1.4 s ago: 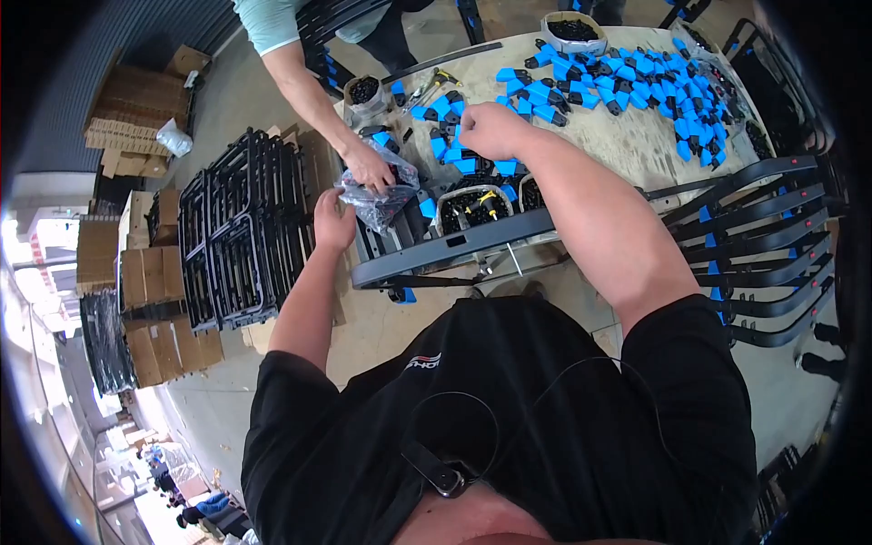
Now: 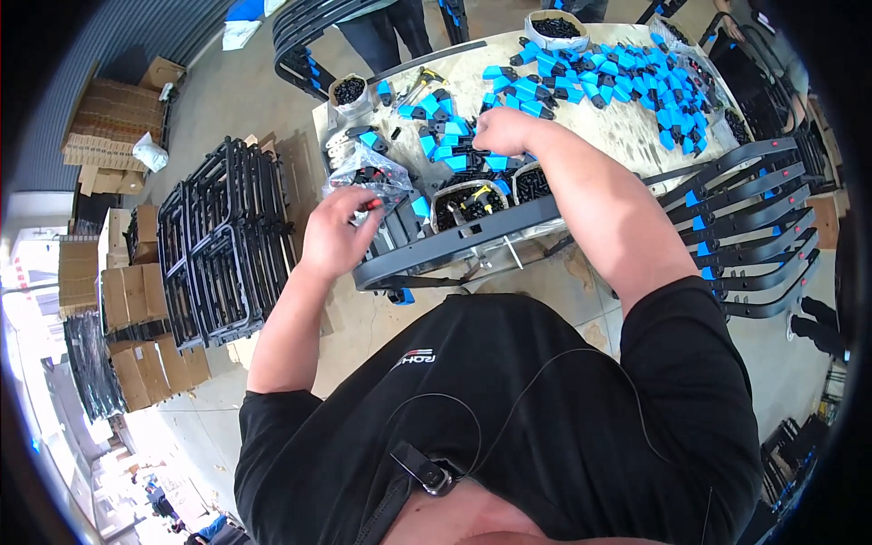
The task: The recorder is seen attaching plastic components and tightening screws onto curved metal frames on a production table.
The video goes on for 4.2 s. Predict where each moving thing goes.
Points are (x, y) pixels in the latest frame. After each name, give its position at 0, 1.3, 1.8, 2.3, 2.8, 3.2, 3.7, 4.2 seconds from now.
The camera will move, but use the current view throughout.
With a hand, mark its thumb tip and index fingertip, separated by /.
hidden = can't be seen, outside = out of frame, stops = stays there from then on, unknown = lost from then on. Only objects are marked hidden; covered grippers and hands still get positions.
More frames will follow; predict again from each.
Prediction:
curved black metal frame: (470, 234) (482, 207) (468, 199) (488, 279) (498, 314) (604, 342) (703, 377) (739, 357)
small red plastic insert: (373, 204) (434, 215) (422, 212) (446, 266) (460, 307) (555, 325) (680, 352) (718, 340)
left hand: (377, 213)/(373, 198) (458, 249)/(459, 208) (391, 265)/(371, 255) (402, 303)/(394, 301) (402, 352)/(387, 358) (503, 412)/(495, 417) (712, 429)/(709, 438) (743, 360)/(745, 367)
right hand: (476, 147)/(484, 144) (452, 150)/(458, 143) (447, 151)/(454, 145) (488, 270)/(493, 268) (534, 320)/(538, 313) (706, 394)/(696, 387) (768, 437)/(757, 439) (810, 399)/(802, 408)

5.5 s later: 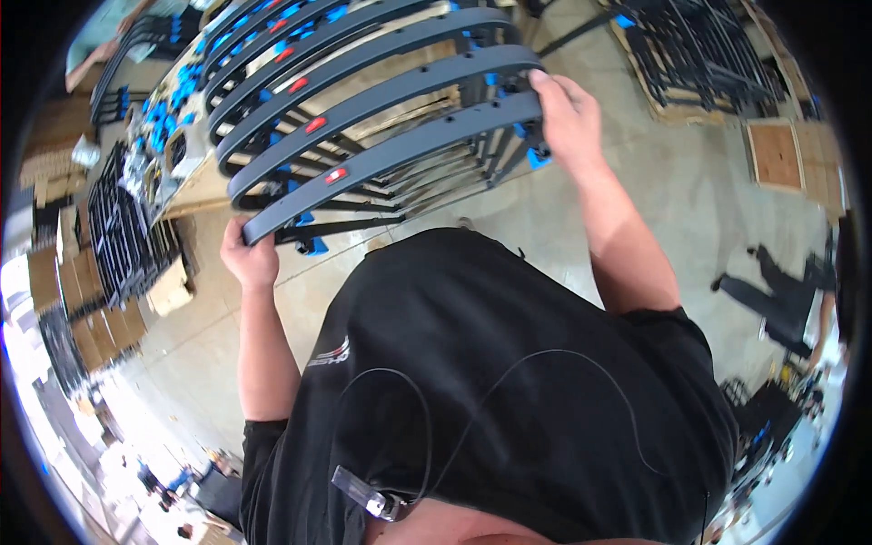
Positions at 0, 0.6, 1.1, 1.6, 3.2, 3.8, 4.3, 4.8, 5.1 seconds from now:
curved black metal frame: (388, 154) (415, 149) (385, 208) stops
curved black metal frame: hidden hidden hidden hidden hidden (107, 268) (99, 273) (71, 288) (65, 280)
small red plastic insert: (337, 174) (332, 171) (346, 150) stops
left hand: (265, 225)/(258, 228) (274, 231)/(250, 214) (239, 320)/(244, 317) (255, 332)/(262, 333) (168, 348)/(171, 348) (132, 323)/(132, 324) (114, 297)/(116, 297) (75, 299)/(78, 303) (70, 285)/(72, 290)
right hand: (536, 74)/(528, 91) (605, 84)/(593, 77) (475, 249)/(479, 239) (239, 269)/(248, 267) (127, 286)/(130, 286) (150, 276)/(153, 274) (127, 293)/(131, 291) (132, 304)/(136, 303) (100, 260)/(112, 258)

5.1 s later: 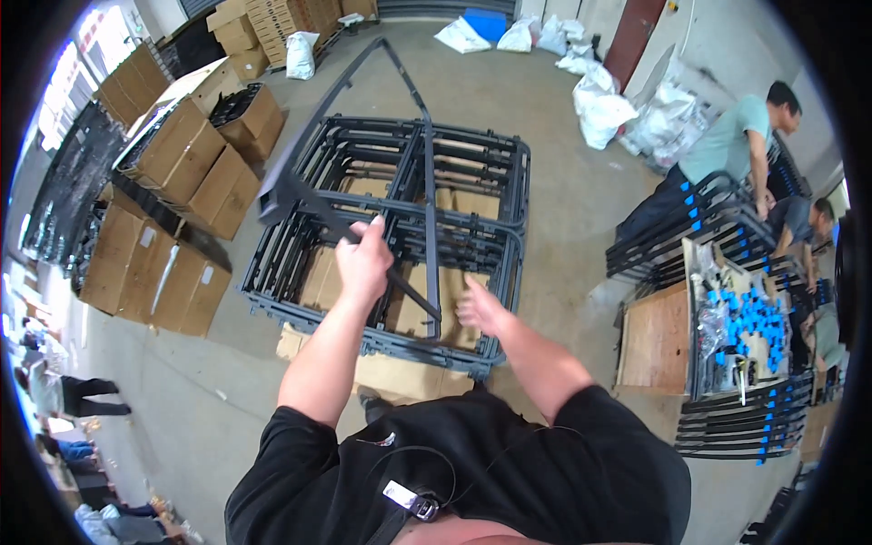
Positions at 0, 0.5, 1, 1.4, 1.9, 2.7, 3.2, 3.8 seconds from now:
curved black metal frame: (361, 177) (475, 200) outside (650, 486) (765, 398) (715, 475) (731, 419) (752, 406)
left hand: (377, 217)/(372, 237) (500, 350)/(486, 364) outside (275, 532)/(285, 537) (532, 464)/(527, 457) (651, 424)/(649, 430) (669, 386)/(669, 394) (757, 406)/(748, 413)
right hand: (471, 281)/(465, 298) (467, 319)/(462, 342) (699, 362)/(656, 322) (728, 462)/(711, 469) (763, 513)/(753, 521) (748, 489)/(753, 487) (758, 452)/(762, 448) (747, 398)/(746, 395)

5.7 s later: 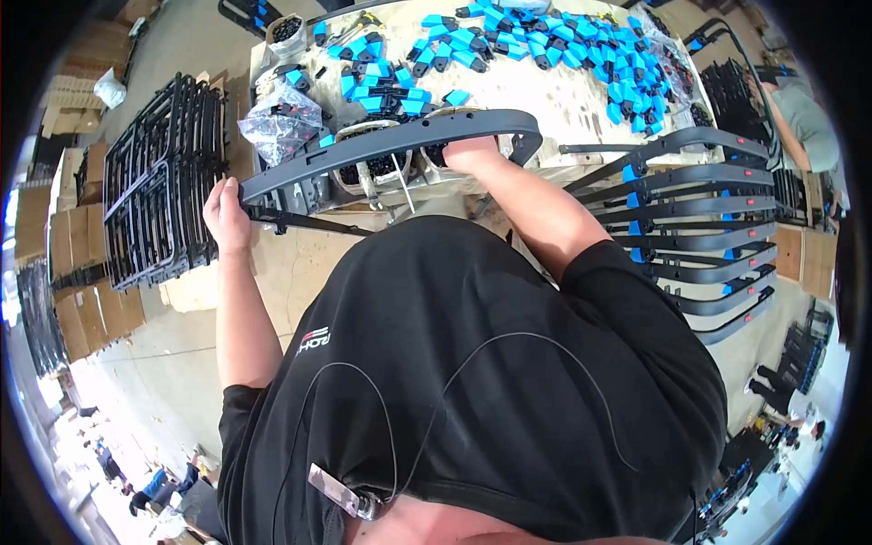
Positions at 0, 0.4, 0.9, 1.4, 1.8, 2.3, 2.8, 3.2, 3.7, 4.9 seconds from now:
curved black metal frame: (388, 140) (373, 144) (368, 145) (371, 143) (368, 143) (380, 143) stops
handful of black screws: hidden hidden (468, 148) (467, 150) (469, 163) (487, 204) (518, 237) (505, 232) (490, 223) (517, 223)
left hand: (229, 179)/(238, 187) (234, 178)/(241, 191) (236, 175)/(240, 196) (234, 177)/(241, 193) (225, 199)/(227, 196) (358, 178)/(351, 171) (372, 175)/(364, 153) (367, 166)/(365, 148) (361, 174)/(357, 165) (348, 216)/(343, 209)
right hand: (456, 143)/(453, 133) (455, 135)/(452, 124) (464, 133)/(462, 137) (463, 133)/(466, 143) (459, 150)/(468, 151) (481, 188)/(477, 192) (513, 220)/(509, 223) (500, 217)/(499, 221) (481, 204)/(481, 210) (512, 202)/(509, 214)

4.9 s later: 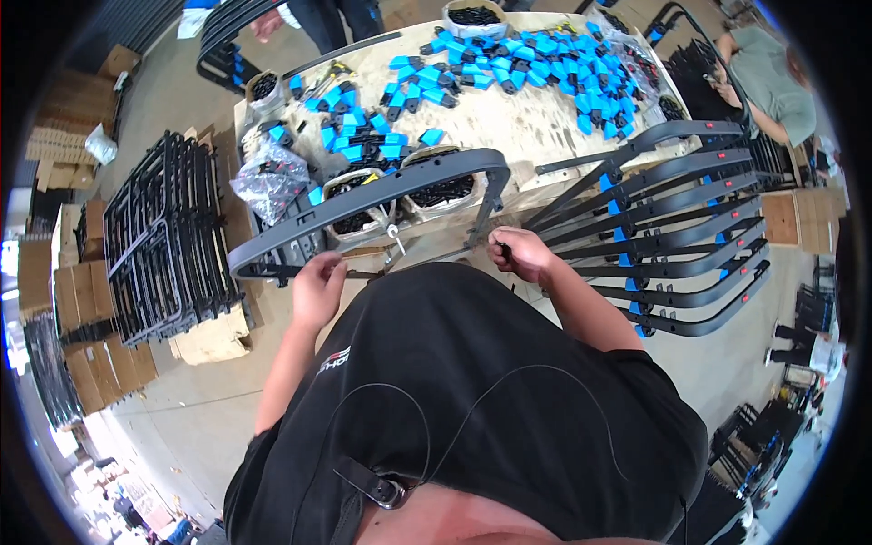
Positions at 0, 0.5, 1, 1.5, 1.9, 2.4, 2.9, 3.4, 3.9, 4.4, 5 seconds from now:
curved black metal frame: (365, 196) (383, 198) (379, 220) (377, 226) (381, 221) (367, 184) stops
blue and black plastic connector: hidden hidden hidden hidden (467, 78) (534, 193) (389, 244) (339, 225) (467, 244) (477, 230) (492, 234)
blue and black plastic connector: hidden hidden hidden hidden (480, 75) (553, 177) (389, 237) (340, 212) stops
handful of black screws: (503, 251) hidden hidden hidden hidden hidden (512, 302) (506, 293) (486, 236) (504, 243) (519, 220)
left hand: (343, 265)/(338, 259) (346, 174)/(333, 178) (341, 177)/(330, 180) (339, 178)/(331, 180) (342, 178)/(333, 179) (402, 228)/(397, 201) (406, 257)/(381, 235) (361, 227)/(349, 220) (476, 254)/(471, 237) (493, 240)/(480, 229) (503, 229)/(495, 223)
right hand: (495, 231)/(494, 242) (502, 134)/(500, 152) (436, 88)/(451, 81) (456, 90)/(459, 90) (467, 96)/(479, 97) (549, 204)/(550, 213) (505, 282)/(505, 309) (503, 277)/(502, 287) (498, 204)/(471, 221) (494, 226)/(494, 241) (508, 203)/(506, 212)

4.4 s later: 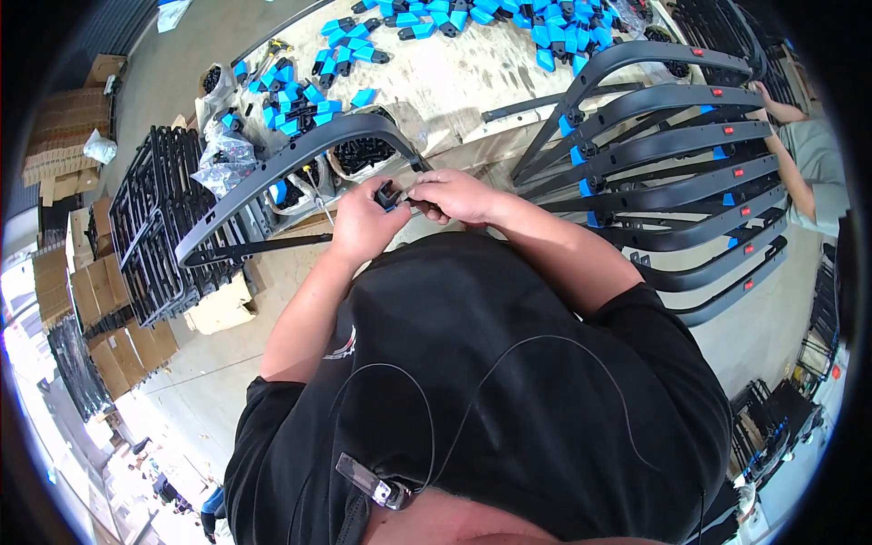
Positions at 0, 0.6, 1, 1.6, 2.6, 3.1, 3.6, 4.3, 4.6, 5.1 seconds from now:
blue and black plastic connector: (388, 196) (427, 194) (426, 184) (422, 177) (412, 170) (420, 175) (416, 173) stops
handful of black screws: (425, 206) (452, 176) (448, 172) (444, 168) (424, 194) (404, 175) (404, 186) hidden hidden hidden
left hand: (405, 206)/(394, 195) (436, 188)/(433, 182) (432, 187)/(432, 174) (427, 188)/(428, 185) (425, 200)/(420, 188) (405, 169)/(407, 178) (401, 160)/(404, 179) (385, 161)/(392, 170) (393, 165)/(403, 166) (406, 166)/(409, 174)
right hand: (409, 189)/(415, 205) (435, 159)/(437, 169) (428, 156)/(432, 167) (429, 143)/(433, 173) (417, 154)/(403, 190) (421, 168)/(434, 165) stops

